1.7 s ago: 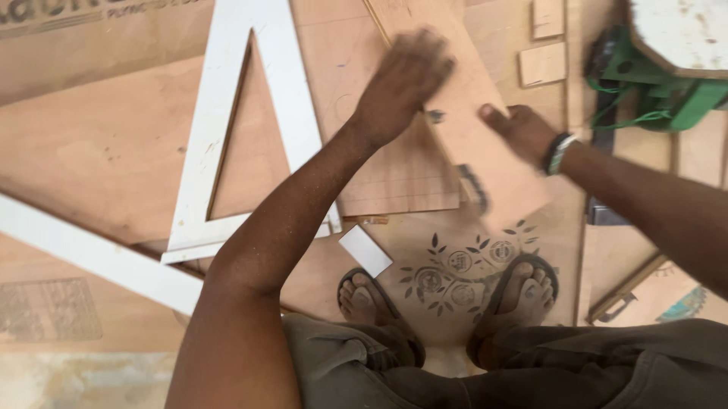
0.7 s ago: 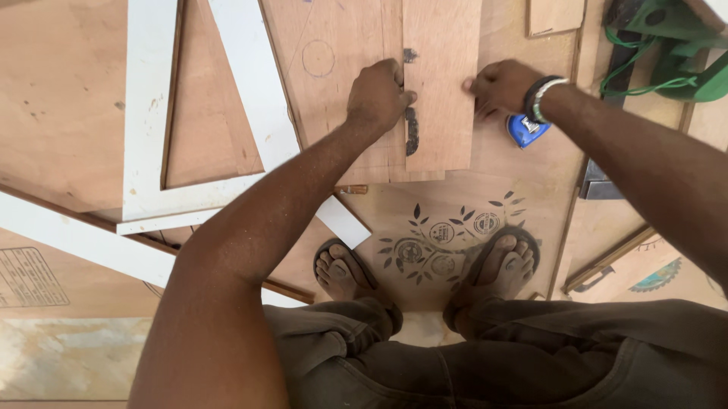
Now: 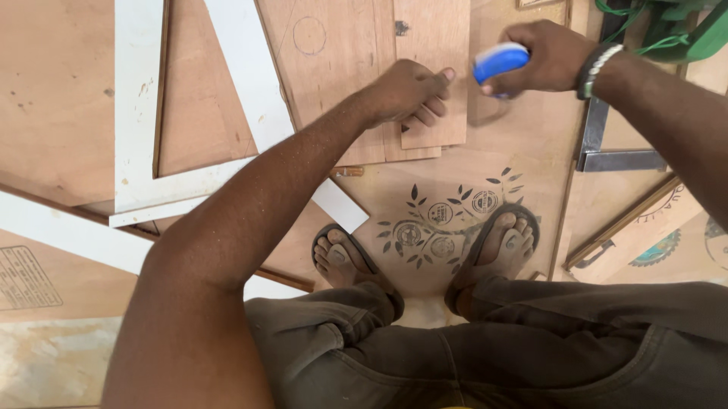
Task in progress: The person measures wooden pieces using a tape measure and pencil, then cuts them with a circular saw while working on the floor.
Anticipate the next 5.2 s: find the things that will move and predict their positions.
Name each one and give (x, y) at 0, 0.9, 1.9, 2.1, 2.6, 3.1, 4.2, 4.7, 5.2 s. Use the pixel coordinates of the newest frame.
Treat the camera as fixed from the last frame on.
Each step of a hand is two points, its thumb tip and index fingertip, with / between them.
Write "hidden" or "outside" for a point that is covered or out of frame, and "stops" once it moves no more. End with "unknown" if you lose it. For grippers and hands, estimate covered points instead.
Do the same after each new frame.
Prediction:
blue and white tape measure: (502, 62) (488, 128) (474, 119) (472, 116) (524, 102) stops
left hand: (450, 76)/(438, 94) (403, 143)/(389, 151) (406, 141)/(388, 130) (403, 135)/(396, 115) (401, 132)/(396, 117) (404, 132)/(399, 112) (410, 141)/(395, 125) stops
right hand: (486, 97)/(504, 72) (475, 129)/(483, 130) (463, 130)/(478, 129) (461, 131)/(475, 127) (461, 100)/(494, 89) (479, 78)/(488, 83) (474, 122)/(472, 118) (476, 126)/(479, 125) (472, 128)/(464, 127)

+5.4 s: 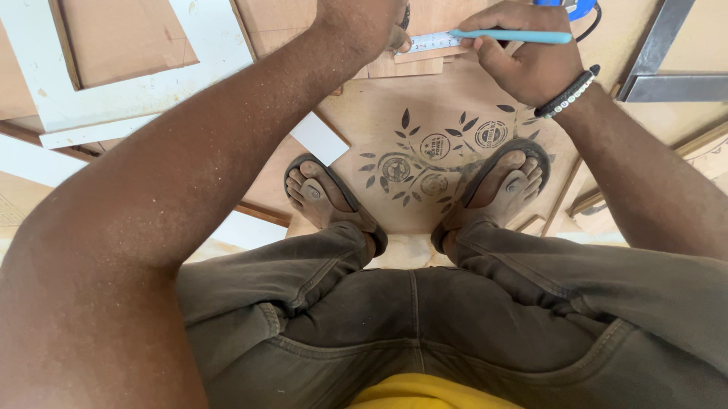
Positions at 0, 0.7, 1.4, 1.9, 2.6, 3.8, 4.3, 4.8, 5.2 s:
plywood strip with black marks: (439, 16) (439, 16) (439, 16) (439, 16) (439, 16) (439, 16) (439, 16) outside outside
blue and white tape measure: (571, 7) (571, 7) (571, 7) (571, 7) (528, 5) (510, 69) (542, 63) (503, 21) outside
light blue pen: (511, 35) (513, 32) (514, 28) (540, 17) (525, 1) (486, 63) (493, 55) outside outside
left hand: (404, 53)/(385, 30) (404, 53)/(381, 30) (403, 52)/(383, 30) (403, 51)/(384, 25) (396, 49)/(384, 20) (404, 55)/(382, 29) outside/(381, 12) outside outside
right hand: (485, 39)/(471, 38) (486, 35)/(473, 35) (485, 31)/(471, 31) (495, 6)/(490, 22) (486, 19)/(496, 3) (480, 67)/(507, 55) (514, 65)/(516, 58) outside outside

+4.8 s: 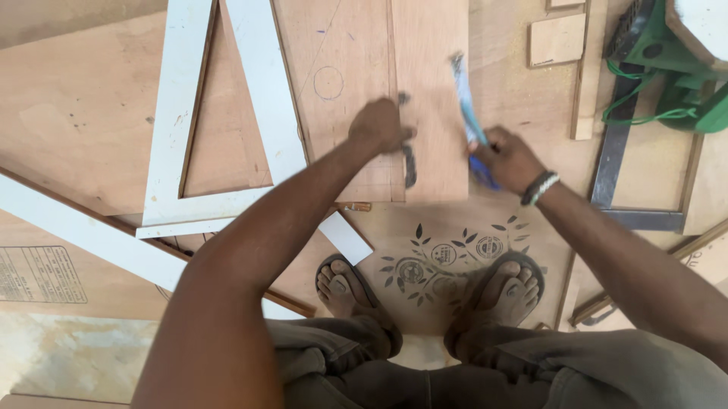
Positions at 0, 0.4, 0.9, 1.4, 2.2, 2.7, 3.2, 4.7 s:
plywood strip with black marks: (432, 85) (447, 110) stops
blue and white tape measure: (485, 170) (540, 91) (504, 37) (505, 39) outside outside outside outside
light blue pen: (474, 125) (506, 83) (470, 43) (472, 11) (502, 31) (498, 26) (493, 32) (536, 3)
left hand: (413, 136)/(390, 129) (392, 55)/(386, 63) (424, 53)/(388, 37) (432, 52)/(418, 37) (432, 53)/(418, 43) (431, 52)/(418, 42) (433, 54)/(417, 46) (437, 45)/(419, 45)
right hand: (472, 146)/(474, 153) (515, 95)/(523, 95) (488, 50)/(502, 46) (483, 27)/(504, 37) (461, 24)/(454, 22) (461, 30)/(461, 21) (462, 35)/(462, 29) outside

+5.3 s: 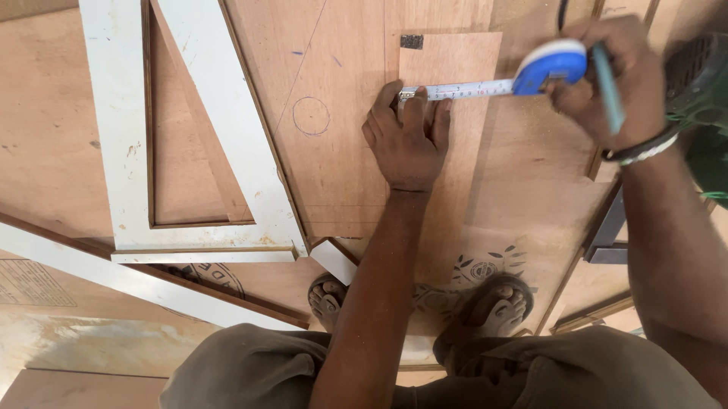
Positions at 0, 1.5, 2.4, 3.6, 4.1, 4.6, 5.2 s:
blue and white tape measure: (551, 67) (512, 89) (562, 70) (562, 70) (562, 70) (562, 70) (560, 76)
light blue pen: (606, 87) (510, 156) (508, 125) (512, 103) (514, 102) (514, 99) (552, 93)
right hand: (546, 82)/(566, 44) (499, 121)/(508, 112) (471, 96)/(476, 94) (473, 88)/(475, 93) (474, 87)/(476, 91) (474, 80)/(474, 82) (535, 70)/(540, 56)

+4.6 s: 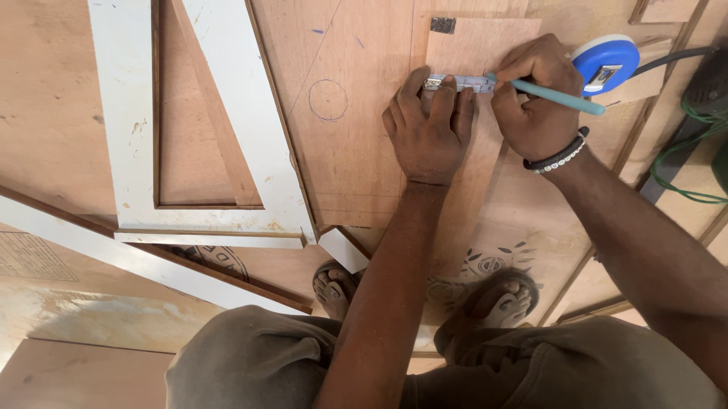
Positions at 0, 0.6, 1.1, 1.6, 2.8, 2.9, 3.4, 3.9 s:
plywood strip with black marks: (475, 150) (475, 150) (475, 150) (454, 172) (483, 165) (481, 177) (531, 231) (531, 231)
blue and white tape measure: (605, 65) (601, 72) (558, 131) (599, 241) stops
light blue pen: (548, 94) (588, 89) (573, 170) (509, 205) (632, 159) (710, 187) hidden hidden
left hand: (467, 89)/(450, 81) (468, 92)/(451, 84) (460, 128)/(398, 93) (437, 161)/(411, 168) (446, 105)/(419, 91) (446, 104)/(417, 87) (461, 208)/(440, 143) (450, 195)/(421, 153)
right hand: (506, 72)/(507, 74) (572, 63)/(580, 49) (547, 132)/(582, 87) (486, 207)/(491, 190) (576, 146)/(584, 138) (618, 209)/(624, 193) (604, 259)/(671, 227) (681, 274)/outside

